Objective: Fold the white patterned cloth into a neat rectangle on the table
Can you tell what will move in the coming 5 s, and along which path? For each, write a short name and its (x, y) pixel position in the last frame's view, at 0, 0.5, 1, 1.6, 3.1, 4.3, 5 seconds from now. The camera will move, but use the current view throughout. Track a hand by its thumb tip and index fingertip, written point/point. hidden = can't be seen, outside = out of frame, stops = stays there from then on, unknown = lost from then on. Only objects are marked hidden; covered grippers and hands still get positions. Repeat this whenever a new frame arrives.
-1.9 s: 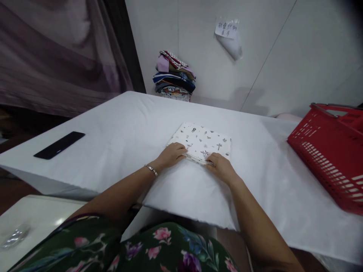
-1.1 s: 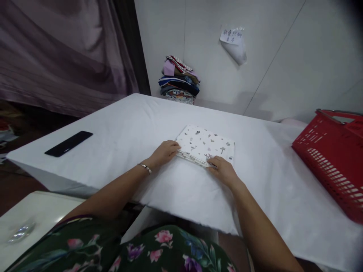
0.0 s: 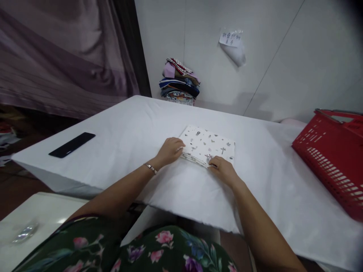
white patterned cloth: (205, 146) (205, 147) (202, 146) (201, 145) (204, 151) (195, 146) (193, 145)
left hand: (183, 149)/(186, 147) (193, 156)/(193, 146) (193, 156)/(193, 146) (193, 153)/(193, 145) (196, 134)/(193, 127) (182, 145)/(182, 138) (197, 167)/(201, 163)
right hand: (212, 167)/(209, 167) (211, 168)/(209, 169) (212, 161)/(210, 165) (198, 152)/(202, 144) (217, 147)/(222, 141) (227, 149)/(232, 145) (224, 145)/(224, 145)

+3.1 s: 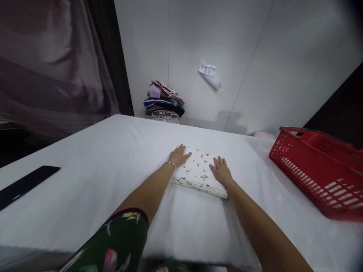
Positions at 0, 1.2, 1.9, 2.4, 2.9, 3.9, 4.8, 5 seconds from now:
white patterned cloth: (199, 171) (191, 167) (188, 166) (188, 167) stops
left hand: (190, 154)/(185, 147) (179, 170)/(177, 161) (197, 192)/(200, 186) (197, 198)/(200, 184) (190, 194)/(195, 184) (160, 171)/(158, 170) (154, 168)/(155, 169) (154, 167)/(156, 168)
right hand: (211, 165)/(214, 158) (222, 167)/(225, 162) (218, 163)/(218, 162) (219, 164)/(221, 160) (199, 196)/(197, 185) (200, 197)/(197, 188) (201, 199)/(198, 191) (200, 199)/(197, 191)

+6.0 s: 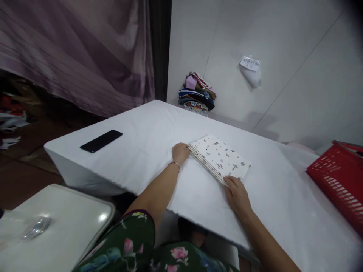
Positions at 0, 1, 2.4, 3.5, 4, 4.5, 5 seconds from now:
right hand: (227, 186)/(223, 178) (218, 175)/(218, 169) (220, 176)/(217, 175) stops

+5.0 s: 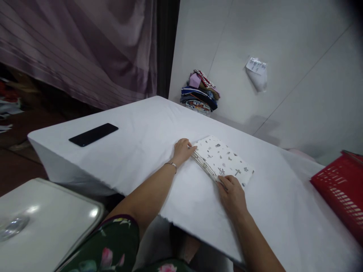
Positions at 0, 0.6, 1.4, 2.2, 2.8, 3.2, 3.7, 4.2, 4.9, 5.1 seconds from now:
white patterned cloth: (221, 161) (222, 161) (222, 161) (222, 164) (220, 162) (218, 161) (212, 157) (211, 159) (218, 167) (219, 167)
left hand: (195, 148)/(191, 148) (190, 149)/(189, 150) (197, 150)/(202, 146) (195, 150)/(198, 148) (197, 150)/(193, 144) (195, 148)/(196, 139) (191, 143)/(184, 135) (189, 142)/(183, 135) (192, 145)/(189, 136) (197, 153)/(196, 147)
right hand: (220, 183)/(218, 177) (220, 183)/(218, 177) (221, 183)/(217, 179) (238, 178)/(235, 179) (246, 174)/(256, 172) (242, 173)/(253, 168) (243, 168)/(247, 165) (241, 166)/(247, 163) (247, 178)/(248, 181) (248, 179)/(249, 181)

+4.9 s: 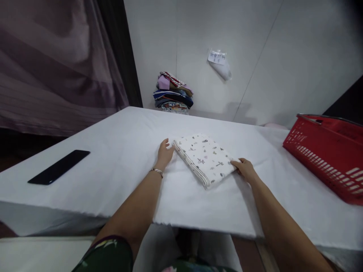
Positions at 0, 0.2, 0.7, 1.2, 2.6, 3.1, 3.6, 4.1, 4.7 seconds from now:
left hand: (174, 146)/(169, 139) (180, 152)/(178, 147) (206, 189)/(205, 187) (207, 188)/(202, 193) (209, 186)/(205, 188) (209, 187)/(205, 187) (208, 189)/(207, 192) (206, 190)/(204, 193) (206, 188)/(203, 194)
right hand: (231, 161)/(234, 163) (232, 162)/(235, 163) (214, 176)/(211, 176) (211, 179)/(209, 181) (219, 174)/(214, 174) (231, 164)/(231, 158) stops

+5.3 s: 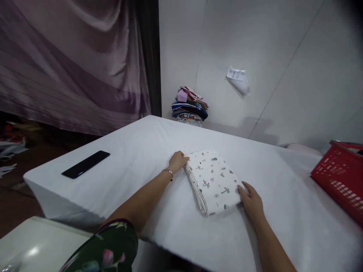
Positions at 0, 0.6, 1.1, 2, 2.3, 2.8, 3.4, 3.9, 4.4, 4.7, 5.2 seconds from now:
left hand: (188, 158)/(184, 156) (185, 156)/(183, 155) (187, 155)/(183, 152) (196, 163)/(193, 154) (200, 187)/(201, 178) (200, 188)/(200, 184) (201, 195)/(196, 197) (203, 196)/(197, 199) (203, 196)/(197, 199) (203, 196)/(197, 199) (201, 193)/(196, 197)
right hand: (239, 186)/(241, 182) (239, 186)/(241, 182) (241, 185)/(243, 182) (236, 186)/(238, 179) (214, 188)/(214, 177) (207, 167)/(204, 162) (193, 153)/(191, 153) (192, 152)/(190, 152) (191, 152)/(189, 154) (193, 153)/(192, 150) (199, 157)/(198, 152)

